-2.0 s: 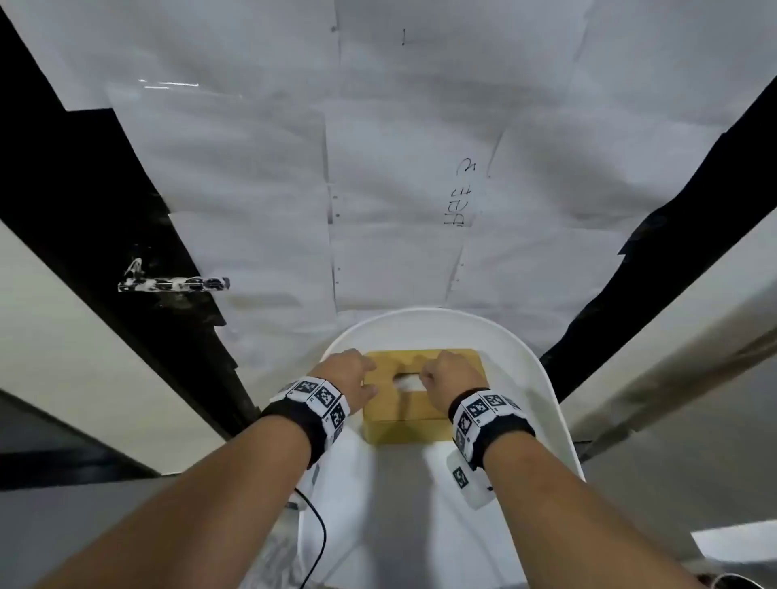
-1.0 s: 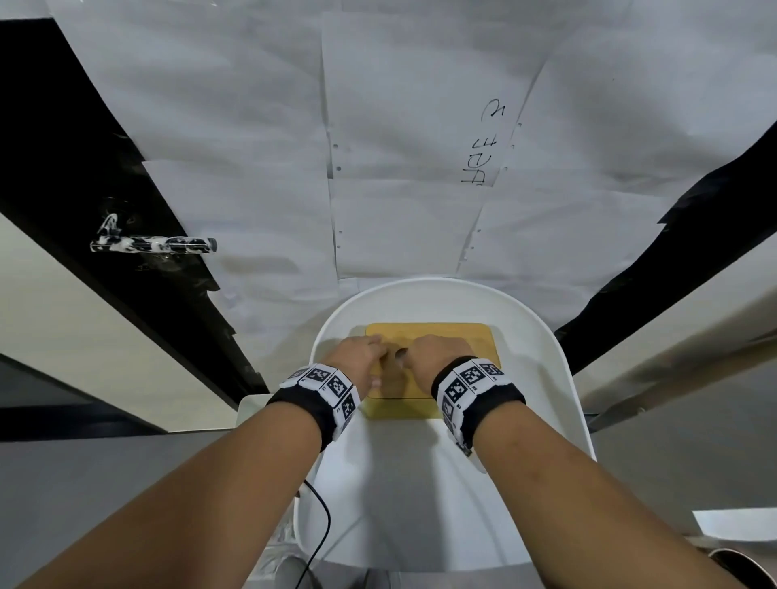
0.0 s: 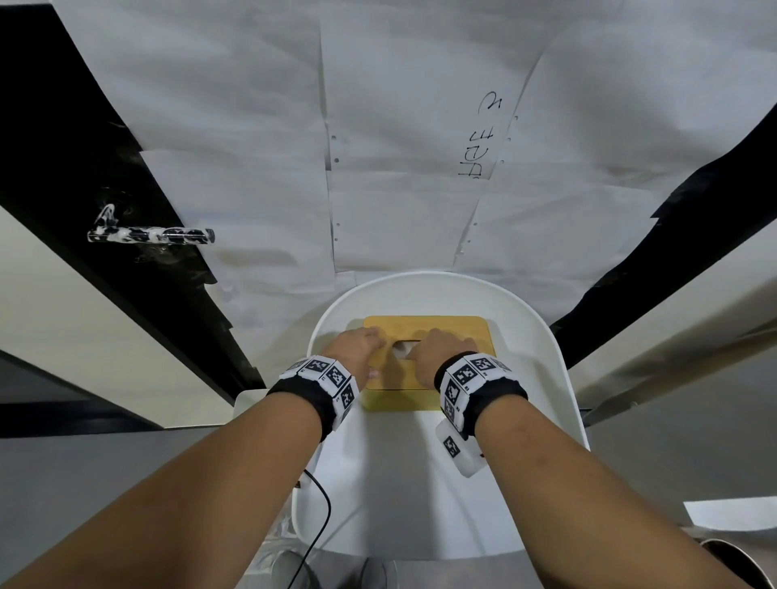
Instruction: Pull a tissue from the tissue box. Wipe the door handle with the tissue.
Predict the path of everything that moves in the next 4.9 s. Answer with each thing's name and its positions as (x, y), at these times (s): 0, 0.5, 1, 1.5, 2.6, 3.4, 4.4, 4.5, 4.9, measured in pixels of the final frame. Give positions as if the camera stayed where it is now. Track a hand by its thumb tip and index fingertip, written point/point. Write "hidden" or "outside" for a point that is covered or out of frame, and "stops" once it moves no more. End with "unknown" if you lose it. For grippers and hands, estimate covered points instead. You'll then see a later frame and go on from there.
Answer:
white tissue: (404, 349) (410, 336) (426, 326) (409, 339) (367, 324) (274, 315) outside outside outside
left hand: (375, 366)/(385, 331) (372, 367)/(387, 331) (372, 368)/(386, 335) (387, 332)/(383, 303) (340, 292)/(331, 309) (244, 274)/(239, 310) outside outside outside
right hand: (428, 367)/(410, 358) (437, 333)/(424, 316) (432, 304)/(431, 313) (420, 314)/(412, 314) (354, 331)/(370, 314) (292, 305)/(311, 317) (61, 285)/(84, 308) (56, 279)/(68, 308) (60, 234)/(69, 262)

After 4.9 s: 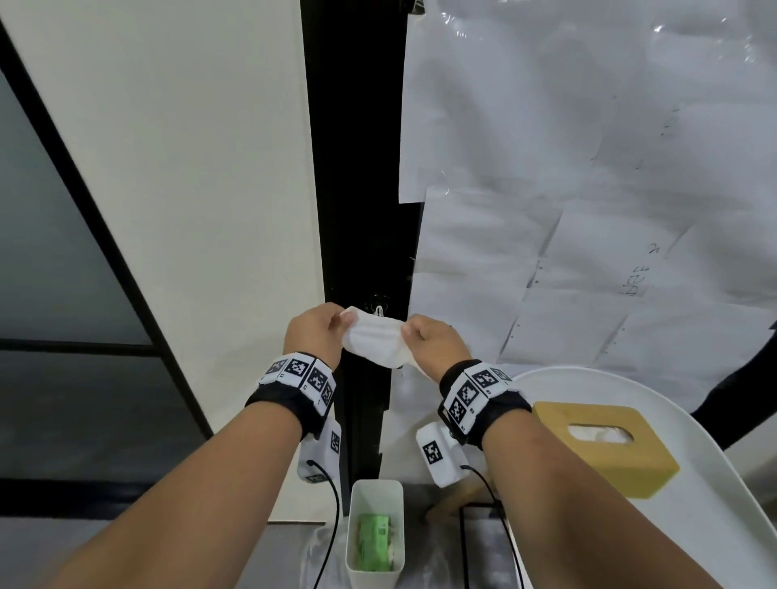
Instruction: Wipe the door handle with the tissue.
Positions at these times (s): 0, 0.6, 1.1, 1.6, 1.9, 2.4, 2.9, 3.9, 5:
white tissue: (376, 339) (370, 314) (357, 301) (358, 303) (373, 294) (454, 329) (433, 330) (436, 336) (419, 349)
left hand: (347, 309)/(345, 320) (343, 291)/(338, 297) (335, 279)/(319, 293) (340, 278)/(326, 288) (349, 267)/(324, 275) (342, 274)/(324, 286) (340, 277)/(322, 283) stops
right hand: (408, 325)/(411, 343) (398, 310)/(400, 320) (379, 300)/(387, 311) (386, 299)/(396, 316) (404, 287)/(417, 308) (462, 284)/(473, 299) (450, 333)/(438, 337) (452, 332)/(445, 334) (430, 341)/(434, 346)

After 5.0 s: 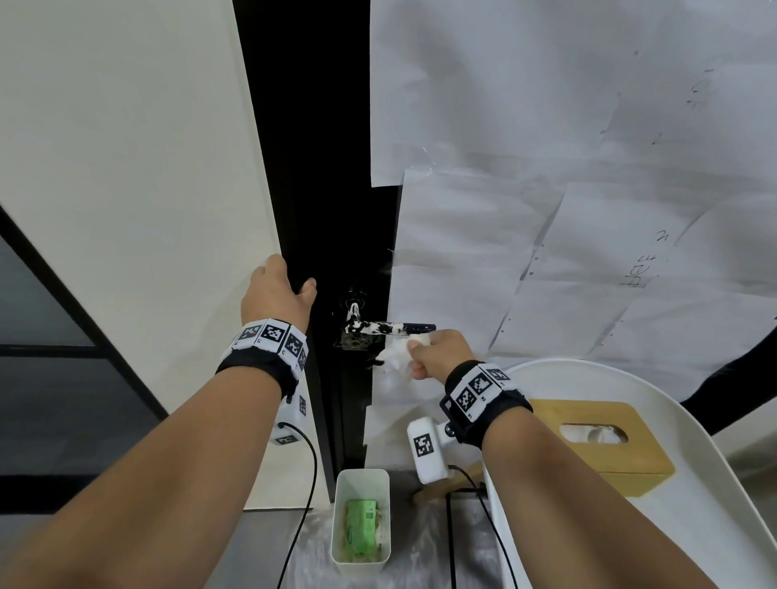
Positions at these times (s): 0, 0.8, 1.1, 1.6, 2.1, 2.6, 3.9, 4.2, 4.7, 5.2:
white tissue: (399, 352) (421, 335) (416, 336) (410, 333) (413, 333) (403, 331) (383, 323) (403, 324) (412, 328) (412, 329)
right hand: (412, 343)/(416, 349) (443, 337)/(427, 333) (439, 339)/(422, 336) (437, 336)/(417, 331) (433, 334)/(419, 331) (424, 336)/(406, 338) (407, 326)/(386, 323) (423, 329)/(413, 330) (429, 334)/(421, 335) (431, 340)/(418, 334)

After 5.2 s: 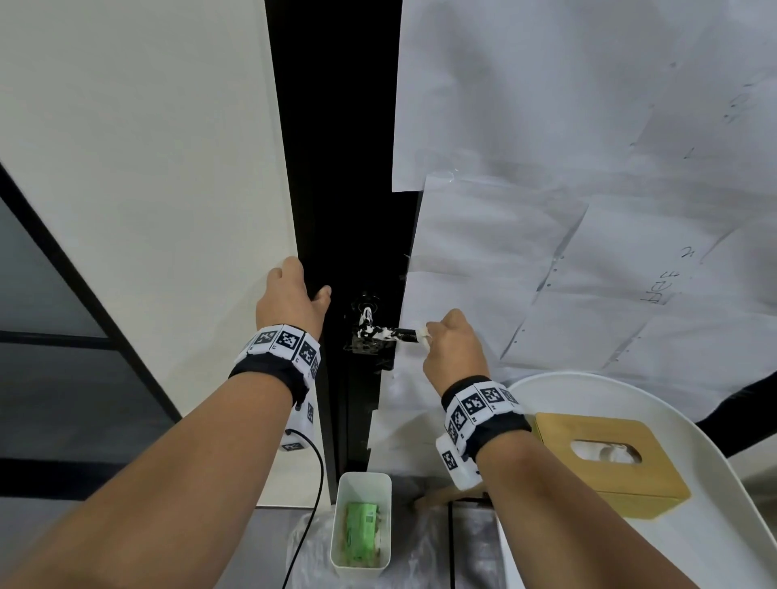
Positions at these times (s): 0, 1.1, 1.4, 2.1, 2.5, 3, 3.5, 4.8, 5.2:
white tissue: (425, 336) (417, 328) (399, 333) (385, 330) (390, 331) (407, 335) (412, 338) (371, 318) (368, 322)
left hand: (324, 287)/(299, 283) (324, 287)/(298, 284) (324, 288)/(299, 284) (324, 288)/(299, 282) (324, 288)/(299, 282) (324, 288)/(299, 282) (324, 288)/(300, 283) (345, 316)/(355, 302) (345, 315)/(342, 322)
right hand: (444, 348)/(431, 342) (436, 341)/(423, 339) (425, 349)/(405, 343) (408, 340)/(391, 331) (413, 345)/(394, 333) (424, 358)/(415, 356) (423, 346)/(417, 340) (372, 319)/(365, 308) (394, 319)/(387, 305)

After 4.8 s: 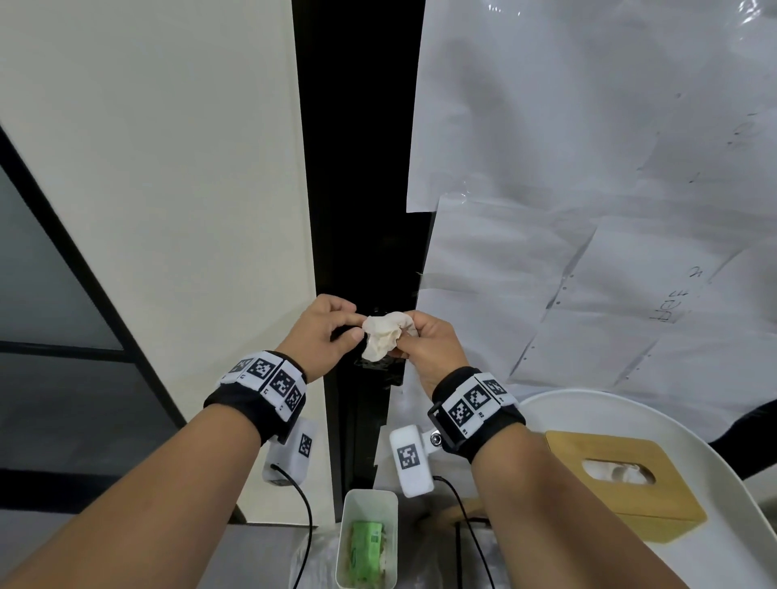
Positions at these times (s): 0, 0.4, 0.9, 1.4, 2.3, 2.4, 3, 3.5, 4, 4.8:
white tissue: (384, 334) (381, 338) (387, 330) (392, 332) (379, 343) (381, 344) (378, 356) (389, 351) (392, 352) (380, 342)
left hand: (358, 332)/(368, 318) (358, 331)/(356, 338) (350, 312)/(351, 311) (362, 324)/(363, 311) (366, 340)/(377, 310) (365, 340)/(379, 309) (373, 344)/(377, 334) (379, 333)/(390, 329) (385, 335)/(383, 334) (366, 322)/(367, 325)
right hand: (385, 335)/(379, 325) (406, 336)/(399, 321) (432, 335)/(423, 322) (441, 325)/(433, 310) (415, 344)/(402, 336) (406, 342)/(405, 327) (423, 341)/(410, 332) (433, 355)/(423, 343) stops

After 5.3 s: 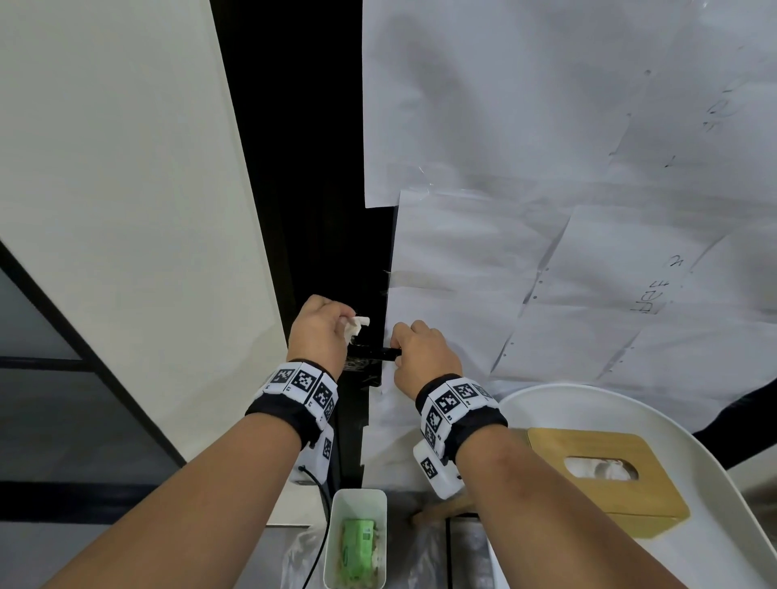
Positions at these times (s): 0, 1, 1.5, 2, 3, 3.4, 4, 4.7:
white tissue: (354, 327) (359, 332) (343, 331) (348, 327) (355, 341) (342, 330) (347, 359) (358, 335)
left hand: (338, 314)/(351, 314) (353, 329)/(356, 329) (326, 328)/(337, 326) (333, 316)/(336, 305) (342, 328)/(351, 332) (323, 328)/(331, 330) (332, 340)/(343, 340) (339, 336)/(349, 316)

